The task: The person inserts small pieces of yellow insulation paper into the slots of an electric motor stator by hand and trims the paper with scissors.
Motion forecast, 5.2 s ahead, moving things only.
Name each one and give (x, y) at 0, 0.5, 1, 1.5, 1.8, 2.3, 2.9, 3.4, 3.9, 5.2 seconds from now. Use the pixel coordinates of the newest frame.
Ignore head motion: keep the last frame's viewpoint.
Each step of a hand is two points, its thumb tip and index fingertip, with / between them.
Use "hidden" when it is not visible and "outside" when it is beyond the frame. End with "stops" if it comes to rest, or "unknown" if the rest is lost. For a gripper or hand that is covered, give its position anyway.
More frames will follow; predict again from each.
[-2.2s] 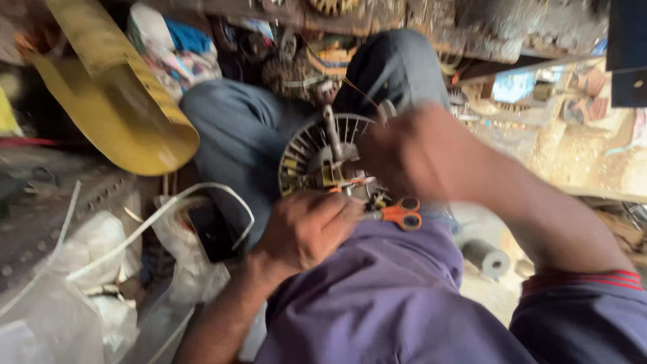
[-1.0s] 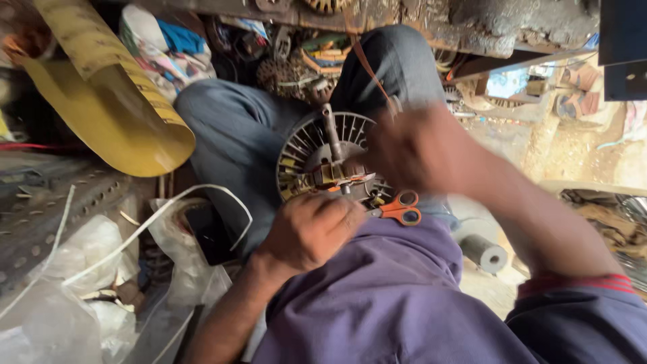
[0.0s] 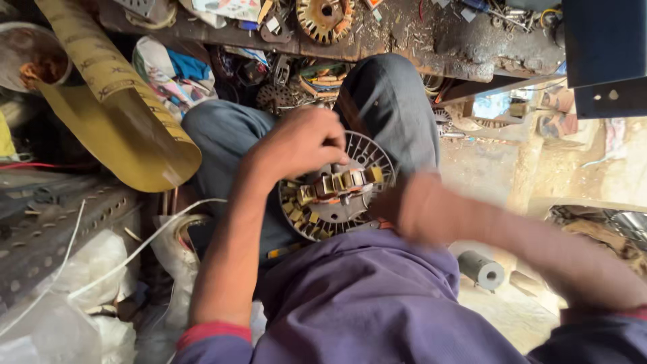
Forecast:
motor stator with steel shaft: (340, 183) (336, 193) (351, 184) (351, 175) (340, 187) (338, 193) (334, 191) (354, 188) (347, 194) (374, 189)
thin copper wire: hidden hidden hidden (369, 73) hidden hidden hidden (370, 73) (362, 98) (385, 74)
left hand: (357, 157)/(348, 144) (360, 154)/(347, 146) (346, 167)/(334, 167) (346, 193)/(337, 201) (360, 159)/(353, 150) (368, 155)/(355, 149) (369, 151)/(355, 145) (348, 178)/(336, 177) (350, 197)/(346, 186) (370, 184)/(357, 182)
right hand: (394, 208)/(396, 202) (386, 145)/(390, 138) (377, 120)/(370, 117) (360, 145)/(351, 139) (392, 207)/(389, 203) (393, 139)/(392, 134) (396, 142)/(387, 139) (369, 131)/(366, 123) (366, 167)/(359, 159) (375, 128)/(367, 123)

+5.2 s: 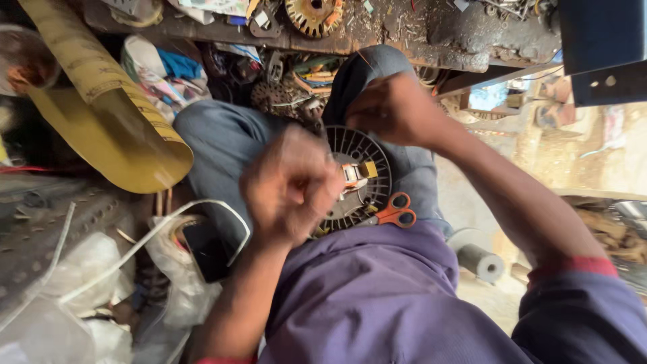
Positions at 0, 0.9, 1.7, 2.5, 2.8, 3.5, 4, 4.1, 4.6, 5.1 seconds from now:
motor stator with steel shaft: (353, 176) (336, 179) (335, 176) (340, 180) (333, 187) (340, 180) (334, 187) (341, 182) (331, 181) (344, 186)
thin copper wire: (366, 63) hidden (362, 86) (351, 95) hidden hidden hidden hidden hidden hidden
left hand: (349, 171)/(336, 170) (344, 159)/(337, 153) (353, 201)/(352, 195) (355, 203)/(353, 200) (359, 145)/(348, 138) (348, 150)/(341, 144) (354, 152)/(342, 144) (346, 157)/(337, 152) (354, 154)/(346, 143) (360, 158)/(344, 150)
right hand: (358, 118)/(350, 113) (392, 225)/(393, 218) (371, 179)/(366, 175) (359, 170)/(359, 160) (394, 154)/(387, 145) (405, 227)/(390, 216) (402, 177)/(399, 167) (413, 233)/(410, 221) (406, 188)/(382, 173) (382, 124)/(377, 124)

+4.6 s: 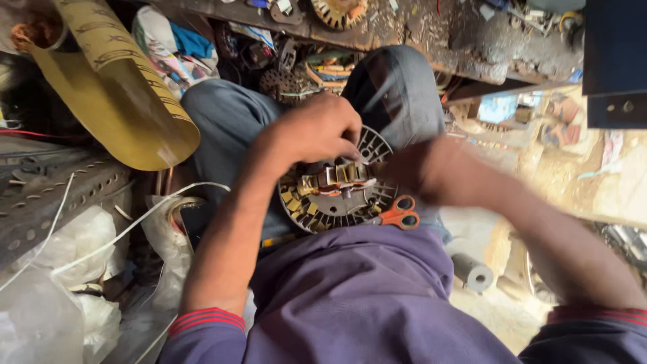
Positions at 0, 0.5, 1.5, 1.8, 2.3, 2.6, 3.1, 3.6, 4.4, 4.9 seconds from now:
motor stator with steel shaft: (339, 177) (352, 184) (362, 177) (345, 186) (358, 181) (360, 170) (358, 182) (353, 181) stops
left hand: (365, 152)/(358, 141) (372, 158)/(357, 148) (368, 198)/(364, 197) (372, 149)/(369, 141) (374, 149)/(361, 146) (366, 181)/(368, 176) (370, 164)/(364, 153) (374, 155)/(369, 145) (240, 176)/(235, 177) (331, 191)/(343, 181)
right hand: (413, 192)/(391, 175) (397, 126)/(391, 125) (389, 157)/(376, 153) (414, 176)/(414, 168) (407, 123)/(397, 119) (393, 218)/(395, 215) (413, 227)/(419, 218) (409, 212)/(396, 204) (417, 217)/(408, 211) (419, 243)/(396, 221)

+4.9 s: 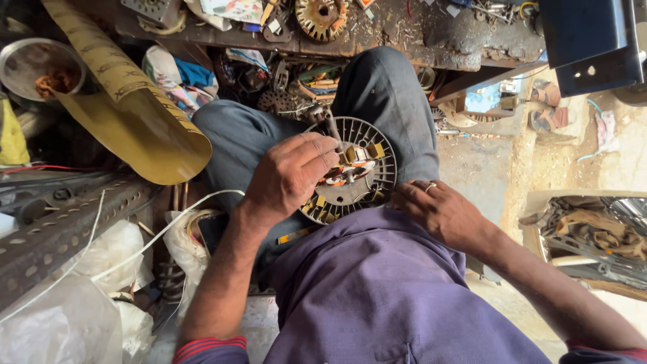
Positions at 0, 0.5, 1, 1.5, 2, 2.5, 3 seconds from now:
motor stator with steel shaft: (348, 162) (348, 162) (342, 164) (349, 167) (347, 166) (337, 176) (333, 177)
orange-handled scissors: (396, 202) (429, 200) (383, 191) (358, 193) hidden hidden hidden
left hand: (328, 166)/(337, 155) (345, 160)/(337, 161) (332, 159)/(340, 155) (333, 166)/(326, 171) (332, 168)/(334, 167) (330, 163)/(339, 156) (336, 157)/(338, 154)
right hand: (418, 216)/(393, 198) (440, 217)/(425, 189) (389, 212)/(385, 186) (367, 200)/(360, 177) (368, 196)/(355, 177) (376, 190)/(360, 172) (374, 185)/(368, 175)

